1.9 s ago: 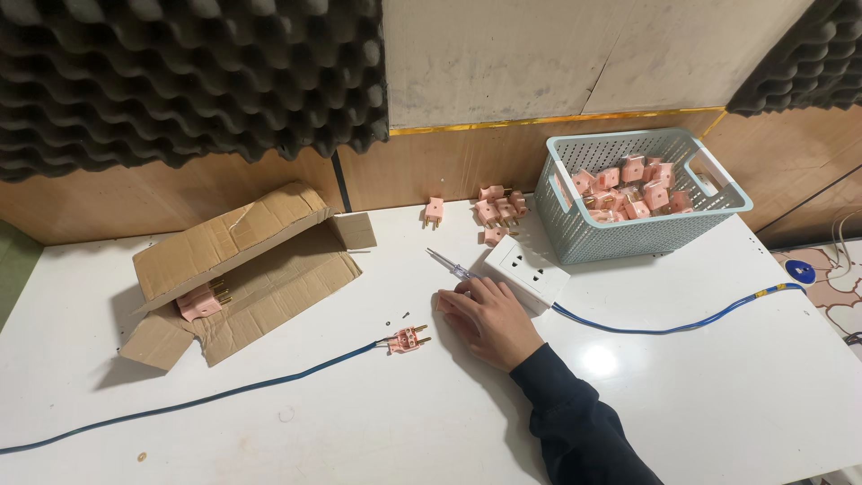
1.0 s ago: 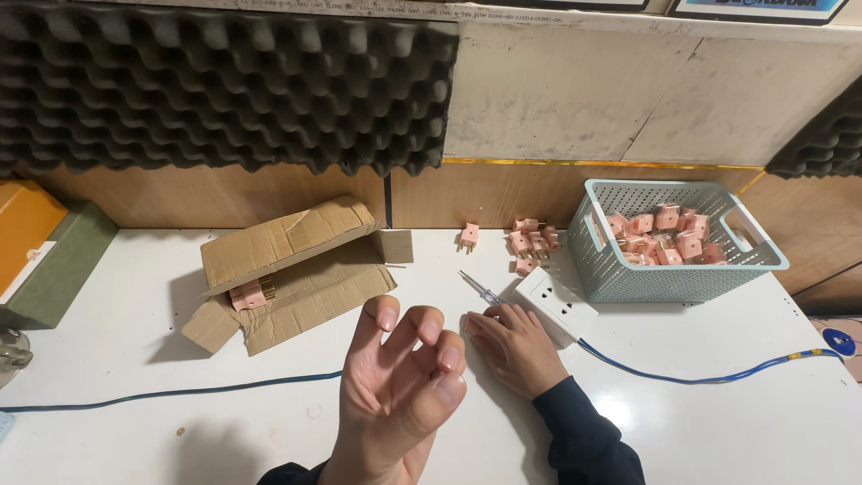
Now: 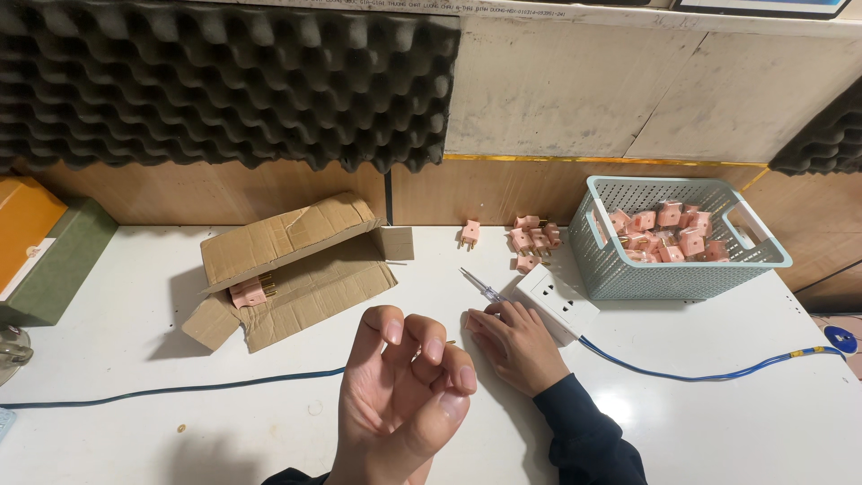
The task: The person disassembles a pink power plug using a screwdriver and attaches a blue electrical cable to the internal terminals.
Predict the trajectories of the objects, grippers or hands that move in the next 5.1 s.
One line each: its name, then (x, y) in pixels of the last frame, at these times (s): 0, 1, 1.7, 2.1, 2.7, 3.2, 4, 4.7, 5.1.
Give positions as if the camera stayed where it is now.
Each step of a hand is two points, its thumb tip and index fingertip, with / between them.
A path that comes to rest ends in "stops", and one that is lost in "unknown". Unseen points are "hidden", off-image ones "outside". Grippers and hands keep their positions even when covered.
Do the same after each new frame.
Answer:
pink plug cover: hidden (461, 326) (438, 346) (434, 348) (433, 349) (434, 349) stops
dark blue electrical cable: (189, 388) (189, 388) (242, 376) (234, 375) (243, 372) (242, 371) (236, 371) (231, 374) (238, 374)
left hand: (462, 395)/(399, 351) (406, 323)/(390, 318) (419, 370)/(414, 344) (418, 366)/(413, 350) (422, 367)/(413, 347) (423, 366)/(414, 347) (424, 363)/(417, 346) (425, 362)/(427, 355) (423, 365)/(425, 356)
right hand: (480, 334)/(470, 315) (462, 338)/(456, 313) (440, 362)/(431, 334) (436, 364)/(425, 337) (433, 364)/(424, 339) (432, 362)/(422, 337) (433, 366)/(426, 347) (435, 365)/(429, 348) (439, 361)/(432, 347)

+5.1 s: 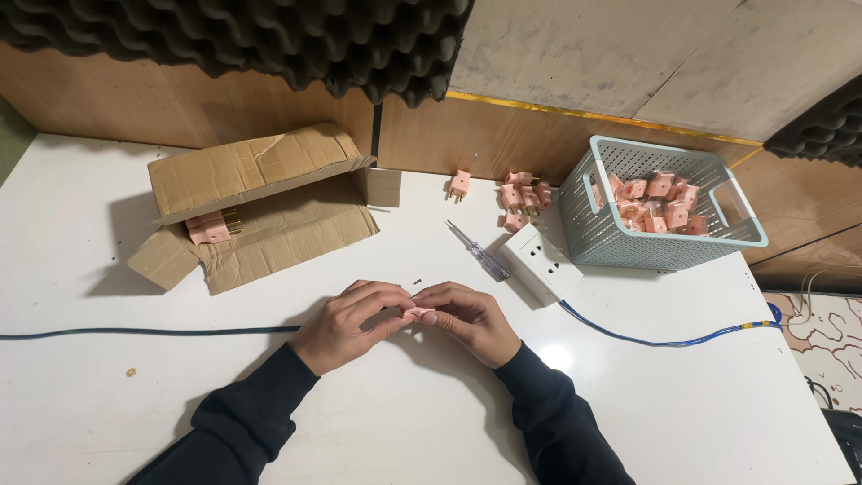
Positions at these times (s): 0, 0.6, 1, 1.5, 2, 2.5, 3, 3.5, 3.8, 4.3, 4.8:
pink power plug: (418, 313) (420, 307) (417, 311) (413, 309) (369, 254) (376, 262) (392, 286) (395, 282) (393, 284) (385, 275) (393, 275)
pink plug cover: (418, 311) (420, 307) (417, 311) (413, 308) (369, 254) (376, 262) (392, 286) (395, 282) (393, 284) (385, 275) (393, 275)
dark blue electrical cable: (202, 331) (206, 329) (207, 331) (203, 331) (178, 328) (176, 330) (182, 320) (186, 320) (188, 325) stops
left hand: (404, 320)/(407, 311) (403, 310)/(407, 304) (400, 310)/(402, 309) (413, 323)/(407, 299) (373, 268)/(365, 236) (383, 275)/(376, 245) (394, 298)/(402, 271) (397, 296)/(400, 266) (393, 300)/(400, 279) (390, 287)/(391, 266) (385, 282)/(389, 276)
right hand: (422, 316)/(414, 302) (419, 321)/(416, 295) (422, 319)/(417, 300) (423, 317)/(420, 309) (423, 283)/(418, 274) (404, 290)/(405, 286) (403, 291)/(405, 287) (424, 280)/(423, 253) (425, 285)/(416, 257) (419, 285)/(420, 279) (406, 291)/(408, 287)

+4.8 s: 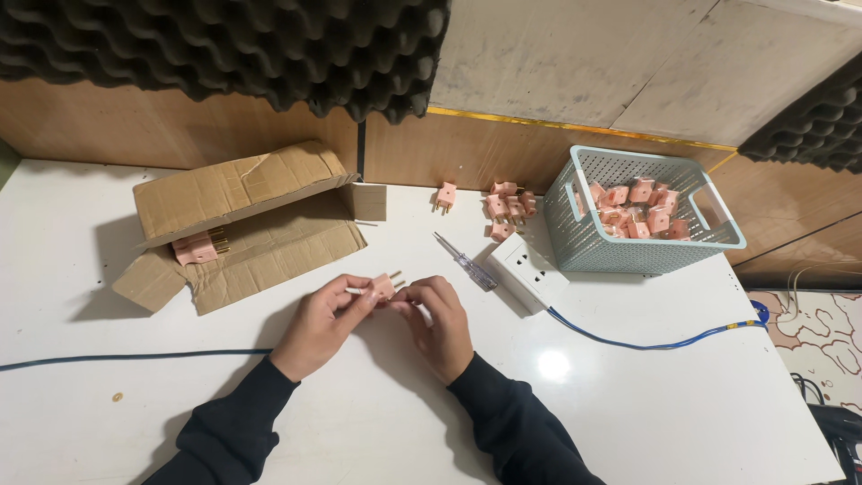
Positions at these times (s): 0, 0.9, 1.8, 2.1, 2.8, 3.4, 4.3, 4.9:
pink power plug: (381, 288) (390, 298) (354, 257) (353, 259) stops
pink plug cover: (381, 288) (390, 298) (354, 257) (353, 259) stops
dark blue electrical cable: (175, 353) (188, 358) (143, 368) (146, 372) (142, 370) (145, 370) stops
clear tester screwdriver: (465, 263) (465, 263) (430, 272) (404, 295) (401, 299) stops
left hand: (373, 295)/(377, 289) (380, 311)/(387, 300) (348, 273)/(352, 262) (347, 274)/(351, 262) (349, 277)/(352, 265) stops
right hand: (394, 303)/(397, 299) (392, 303)/(416, 272) (436, 286)/(445, 274) (413, 307)/(420, 293) (418, 312)/(407, 297) (413, 319)/(400, 303) (410, 317)/(405, 300) (410, 319)/(411, 300)

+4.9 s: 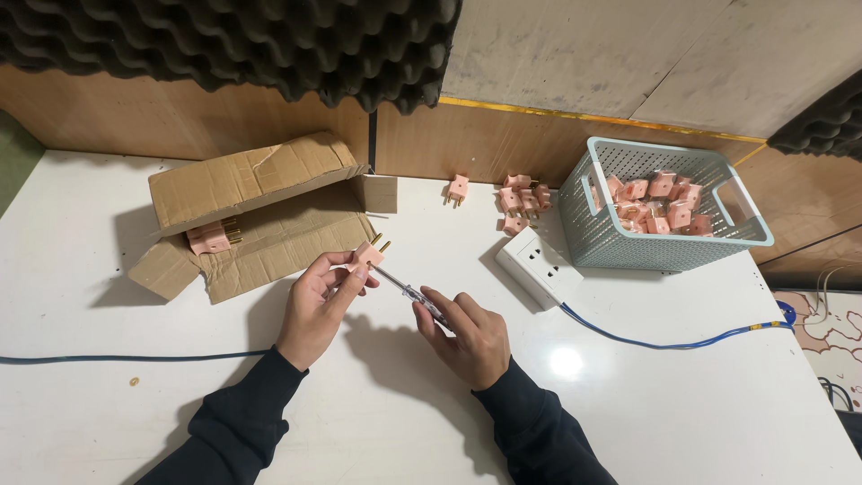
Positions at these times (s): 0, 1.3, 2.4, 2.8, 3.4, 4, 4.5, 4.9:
pink power plug: (368, 256) (365, 258) (376, 286) (379, 294) (379, 293) (383, 299) stops
pink plug cover: (368, 256) (365, 258) (376, 286) (379, 294) (379, 293) (383, 299) stops
dark blue electrical cable: (168, 358) (167, 358) (150, 358) stops
clear tester screwdriver: (412, 294) (407, 300) (414, 296) (414, 306) (417, 305) (422, 307) stops
left hand: (363, 273)/(363, 261) (361, 270)/(363, 265) (365, 287)/(362, 293) (365, 292)/(366, 302) (364, 293)/(365, 303) (369, 298)/(369, 306) stops
right hand: (422, 312)/(423, 292) (411, 315)/(413, 297) (422, 300)/(421, 292) (412, 313)/(410, 309) (414, 313)/(412, 302) (413, 313)/(422, 304) (415, 310)/(425, 309) (411, 315)/(424, 311)

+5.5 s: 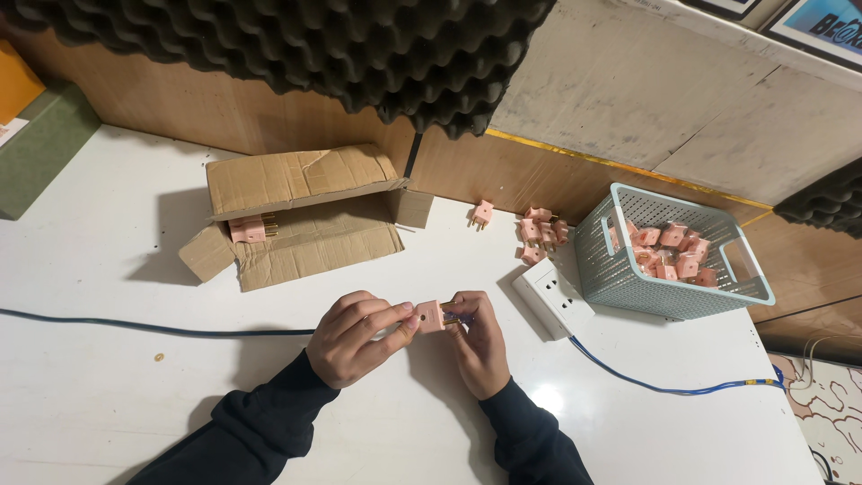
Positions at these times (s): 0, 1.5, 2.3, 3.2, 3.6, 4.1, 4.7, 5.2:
pink power plug: (428, 317) (414, 295) (400, 285) (379, 284) (368, 269) (370, 294) (394, 346) (397, 348)
pink plug cover: (428, 317) (414, 295) (400, 285) (379, 284) (368, 269) (370, 294) (394, 346) (397, 348)
dark blue electrical cable: (202, 334) (209, 340) (211, 333) (215, 330) (194, 333) (160, 316) (171, 319) (176, 334)
clear tester screwdriver: (454, 318) (443, 323) (469, 280) (480, 284) stops
white socket box with blue wire: (554, 298) (554, 298) (554, 298) (551, 295) (518, 313) (421, 350) (422, 356) (425, 366)
left hand: (410, 314)/(413, 321) (405, 298)/(407, 304) (404, 300)/(397, 285) (376, 295)/(382, 256) (375, 279)/(382, 248) (381, 311)/(387, 274) (410, 355)/(402, 348) (415, 361)/(412, 347)
right hand: (451, 320)/(446, 313) (435, 334)/(441, 330) (474, 294)/(473, 280) (544, 316)/(580, 287) (519, 344)/(550, 297) (435, 386)/(446, 322) (431, 390)/(441, 325) (462, 359)/(438, 332)

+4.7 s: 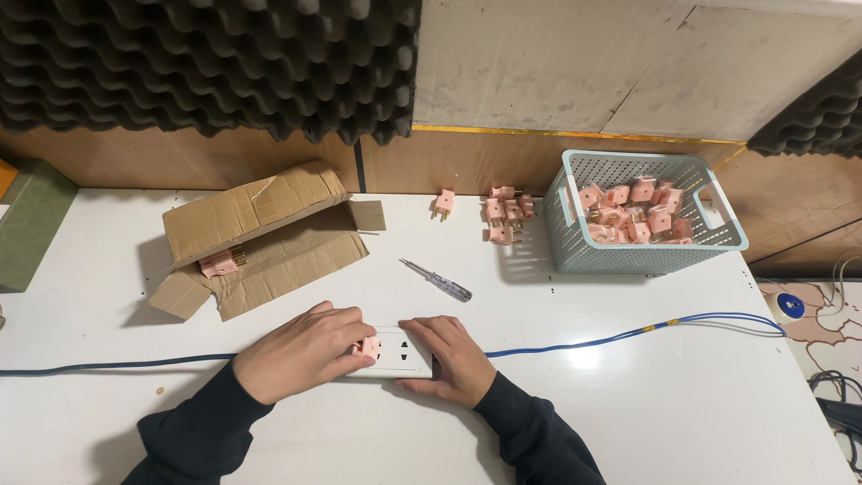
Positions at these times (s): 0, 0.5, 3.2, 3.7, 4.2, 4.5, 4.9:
dark blue electrical cable: (148, 362) (159, 374) (187, 351) stops
white socket box with blue wire: (393, 353) (391, 364) (429, 365) stops
right hand: (397, 386)/(401, 325) (416, 356)/(387, 336) (495, 281)/(476, 272) (474, 271)/(457, 265) (424, 272)/(426, 260) (425, 278)/(420, 267) (421, 266)/(409, 264)

